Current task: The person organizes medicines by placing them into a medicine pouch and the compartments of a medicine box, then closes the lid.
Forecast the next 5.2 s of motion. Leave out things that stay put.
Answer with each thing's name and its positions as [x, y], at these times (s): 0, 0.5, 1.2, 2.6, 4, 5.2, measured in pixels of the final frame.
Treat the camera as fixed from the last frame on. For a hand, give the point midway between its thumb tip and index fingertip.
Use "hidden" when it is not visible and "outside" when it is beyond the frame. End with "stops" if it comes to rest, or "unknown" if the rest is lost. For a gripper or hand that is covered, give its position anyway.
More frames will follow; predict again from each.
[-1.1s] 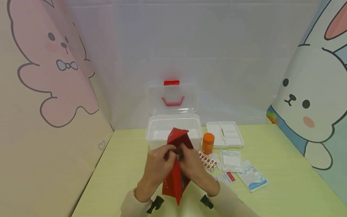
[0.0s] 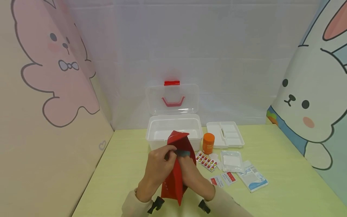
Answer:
red zipper pouch: [177, 168] [177, 166] [175, 166] [160, 165] [160, 166] [162, 166]
left hand: [174, 151] [172, 151] [170, 150] [150, 153] [152, 153] [154, 152]
right hand: [175, 164] [171, 163] [175, 152] [178, 157] [179, 162] [188, 153]

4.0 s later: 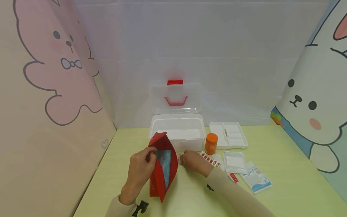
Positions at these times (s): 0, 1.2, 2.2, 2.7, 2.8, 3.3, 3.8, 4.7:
red zipper pouch: [163, 166] [165, 166] [174, 162] [183, 161] [185, 161] stops
blister pack of pink pills: [180, 159] [188, 152] [199, 147] [195, 151] [194, 153] [190, 153] hidden hidden
left hand: [154, 153] [156, 152] [166, 148] [175, 146] [177, 145] [179, 145] stops
right hand: [181, 162] [190, 153] [199, 142] [195, 143] [195, 144] [188, 153] [188, 158] [185, 165]

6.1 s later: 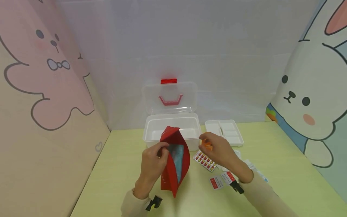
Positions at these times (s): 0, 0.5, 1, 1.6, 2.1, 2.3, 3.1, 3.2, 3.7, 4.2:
blister pack of red and yellow capsules: [205, 161] [205, 161] [199, 160] [198, 159] [197, 158] [199, 157] [204, 146] [204, 145] [212, 159] [206, 172]
right hand: [199, 143] [198, 155] [200, 160] [198, 161] [198, 159] [200, 158] [204, 148] [205, 146] [204, 144] [193, 149]

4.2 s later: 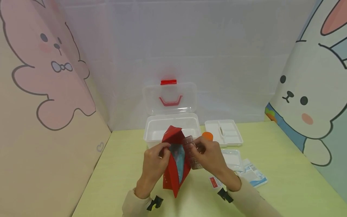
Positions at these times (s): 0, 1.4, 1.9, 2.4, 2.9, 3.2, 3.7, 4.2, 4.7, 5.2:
right hand: [192, 147] [178, 154] [177, 158] [175, 160] [178, 158] [181, 155] [192, 140] [204, 135] [206, 131] [206, 137]

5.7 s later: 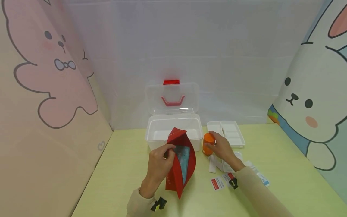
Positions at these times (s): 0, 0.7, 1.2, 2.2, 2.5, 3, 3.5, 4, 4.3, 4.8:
orange medicine bottle: [208, 144] [212, 134] [209, 137] [189, 152] [189, 151] [187, 155] [188, 148] hidden hidden hidden
left hand: [173, 150] [173, 149] [174, 148] [178, 149] [177, 149] [178, 149] [181, 150] [182, 151] stops
right hand: [207, 138] [211, 131] [209, 135] [187, 145] [188, 144] [184, 146] [182, 148] [181, 146] stops

